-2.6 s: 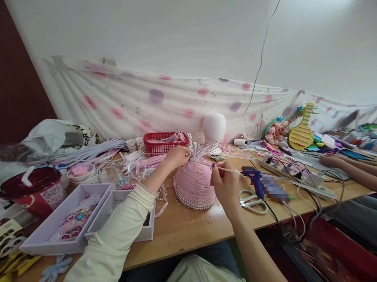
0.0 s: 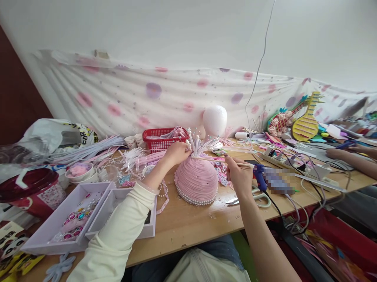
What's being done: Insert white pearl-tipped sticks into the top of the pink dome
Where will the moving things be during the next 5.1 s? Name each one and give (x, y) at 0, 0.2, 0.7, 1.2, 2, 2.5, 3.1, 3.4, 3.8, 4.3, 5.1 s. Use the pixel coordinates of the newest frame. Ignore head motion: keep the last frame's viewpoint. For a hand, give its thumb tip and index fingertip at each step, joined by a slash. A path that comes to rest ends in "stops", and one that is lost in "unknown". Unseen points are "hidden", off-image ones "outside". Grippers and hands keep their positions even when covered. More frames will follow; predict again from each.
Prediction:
thin white stick: (240, 164) (239, 163) (234, 159) (234, 161) (234, 160) (226, 157) (223, 157) (224, 159) (222, 159) (220, 157) (228, 166)
right hand: (226, 157)/(229, 170) (224, 153)/(227, 171) (220, 157)/(220, 159) (222, 158)/(221, 161) (226, 157)/(228, 163) (224, 153)/(221, 154) (222, 150)/(218, 158) (226, 154)/(220, 159) (226, 155)/(220, 160) (219, 154)/(215, 160) (233, 161)/(225, 164)

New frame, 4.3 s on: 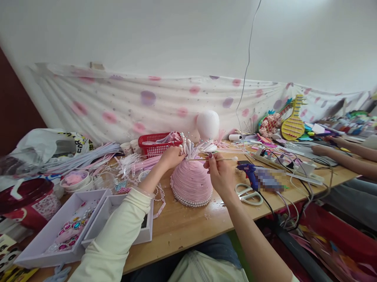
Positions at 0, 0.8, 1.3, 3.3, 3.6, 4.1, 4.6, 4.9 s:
thin white stick: (212, 159) (219, 167) (232, 166) hidden (226, 170) (220, 160) (200, 155) (199, 156)
right hand: (211, 156)/(207, 162) (224, 162)/(217, 166) (234, 178)/(228, 168) (310, 196)/(310, 220) (230, 182)/(221, 176) (227, 164)/(222, 162) (206, 159)/(206, 163) (204, 160)/(207, 164)

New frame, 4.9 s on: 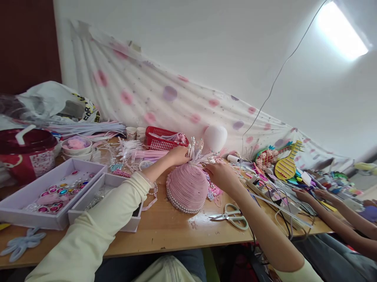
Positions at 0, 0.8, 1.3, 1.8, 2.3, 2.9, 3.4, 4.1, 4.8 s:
left hand: (191, 159)/(189, 160) (190, 159)/(189, 159) (190, 159)/(188, 160) (190, 159)/(189, 161) (190, 159)/(189, 160) (190, 159)/(189, 160) (191, 159)/(189, 160) (193, 151)/(191, 152) (194, 151)/(191, 154)
right hand: (208, 169)/(208, 174) (209, 169)/(209, 170) (210, 171)/(206, 171) (211, 173)/(207, 172) (216, 173)/(209, 169) (210, 173)/(206, 172) (209, 172)/(207, 173) (209, 170)/(205, 170) (211, 167)/(207, 166)

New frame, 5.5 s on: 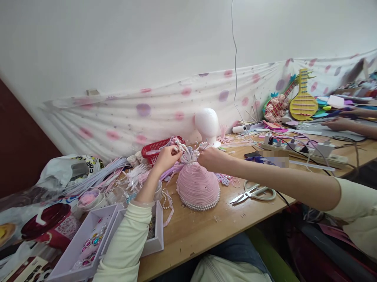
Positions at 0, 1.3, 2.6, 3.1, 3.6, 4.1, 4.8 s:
thin white stick: (197, 157) (197, 159) (179, 155) (190, 162) (189, 162) stops

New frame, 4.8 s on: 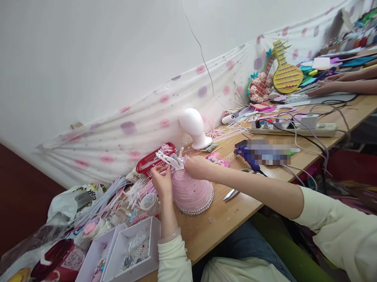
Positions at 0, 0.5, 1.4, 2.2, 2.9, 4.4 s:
left hand: (168, 168)/(161, 168) (169, 168)/(165, 163) (171, 166)/(169, 166) (170, 168)/(168, 168) (158, 168)/(161, 168) unknown

